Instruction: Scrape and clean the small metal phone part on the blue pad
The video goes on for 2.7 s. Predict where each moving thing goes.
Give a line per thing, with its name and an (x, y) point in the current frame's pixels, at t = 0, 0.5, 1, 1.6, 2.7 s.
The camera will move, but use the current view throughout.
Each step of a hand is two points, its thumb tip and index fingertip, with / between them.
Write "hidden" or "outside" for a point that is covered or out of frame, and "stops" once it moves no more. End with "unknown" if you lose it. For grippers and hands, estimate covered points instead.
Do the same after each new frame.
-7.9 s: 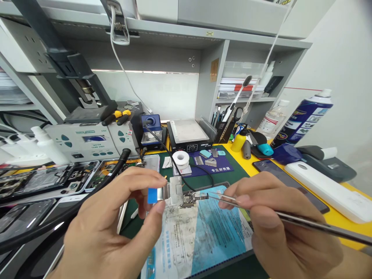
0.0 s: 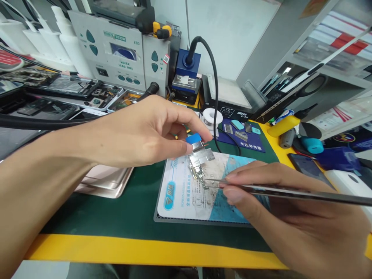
small metal phone part with blue tab: hidden (199, 159) (200, 157) (207, 153) (207, 162)
steel tweezers: (279, 192) (278, 191) (328, 152) (318, 135) (309, 147)
right hand: (229, 190)/(230, 189) (228, 191)/(232, 187) (274, 149)/(273, 164) (281, 133)/(278, 165) (272, 137)/(264, 162)

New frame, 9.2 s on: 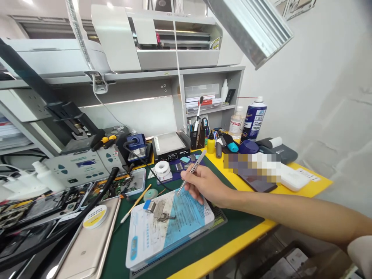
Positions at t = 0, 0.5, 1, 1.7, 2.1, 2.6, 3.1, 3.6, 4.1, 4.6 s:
steel tweezers: (192, 170) (194, 170) (191, 170) (192, 170) (191, 170) (191, 171) (190, 181) (191, 179) (196, 185) (195, 184)
gold-handled scalpel: (140, 198) (140, 198) (140, 198) (138, 199) (139, 197) (112, 181) (142, 179) (147, 179) (160, 181) (151, 181)
right hand: (175, 172)/(187, 185) (175, 172)/(188, 186) (176, 172)/(187, 183) (174, 173)/(187, 185) (174, 174)/(187, 187) (173, 174)/(186, 187) (171, 193)/(185, 205) (176, 190)/(190, 205) (179, 199)/(186, 208) (179, 197)/(185, 208)

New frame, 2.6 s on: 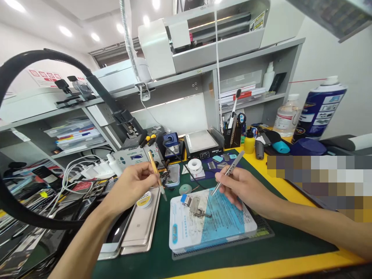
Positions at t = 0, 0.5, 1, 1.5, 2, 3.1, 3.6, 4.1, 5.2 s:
steel tweezers: (228, 172) (228, 183) (229, 181) (234, 188) (234, 187) (233, 203) (233, 204) stops
gold-handled scalpel: (157, 174) (182, 175) (186, 176) (197, 179) (188, 178) (192, 180) (194, 180) (195, 180) (198, 182)
left hand: (164, 175)/(159, 182) (189, 183)/(188, 184) (193, 183)/(196, 184) (199, 191)/(202, 198) (197, 195)/(200, 198) (197, 198)/(200, 200) (200, 199)/(202, 202) (202, 201)/(202, 197) (207, 207)/(207, 207)
right hand: (209, 173)/(223, 189) (208, 192)/(222, 206) (212, 190)/(227, 208) (215, 200)/(223, 210) (215, 197)/(222, 209) (213, 214)/(211, 217) (214, 214)/(212, 217) (214, 215)/(214, 218) (214, 215)/(215, 217)

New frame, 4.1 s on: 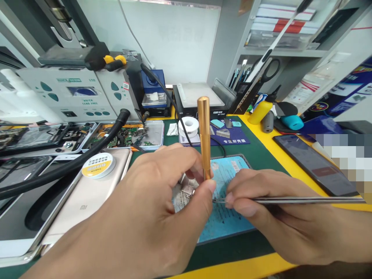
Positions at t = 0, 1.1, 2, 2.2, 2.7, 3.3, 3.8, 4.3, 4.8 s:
steel tweezers: (285, 201) (288, 201) (292, 206) stops
left hand: (215, 185)/(212, 177) (220, 195)/(218, 193) (211, 186)/(210, 191) (212, 187)/(210, 192) (211, 186)/(211, 190) (212, 184)/(213, 187) (212, 187)/(211, 191) (217, 195)/(220, 186) (213, 184)/(211, 189)

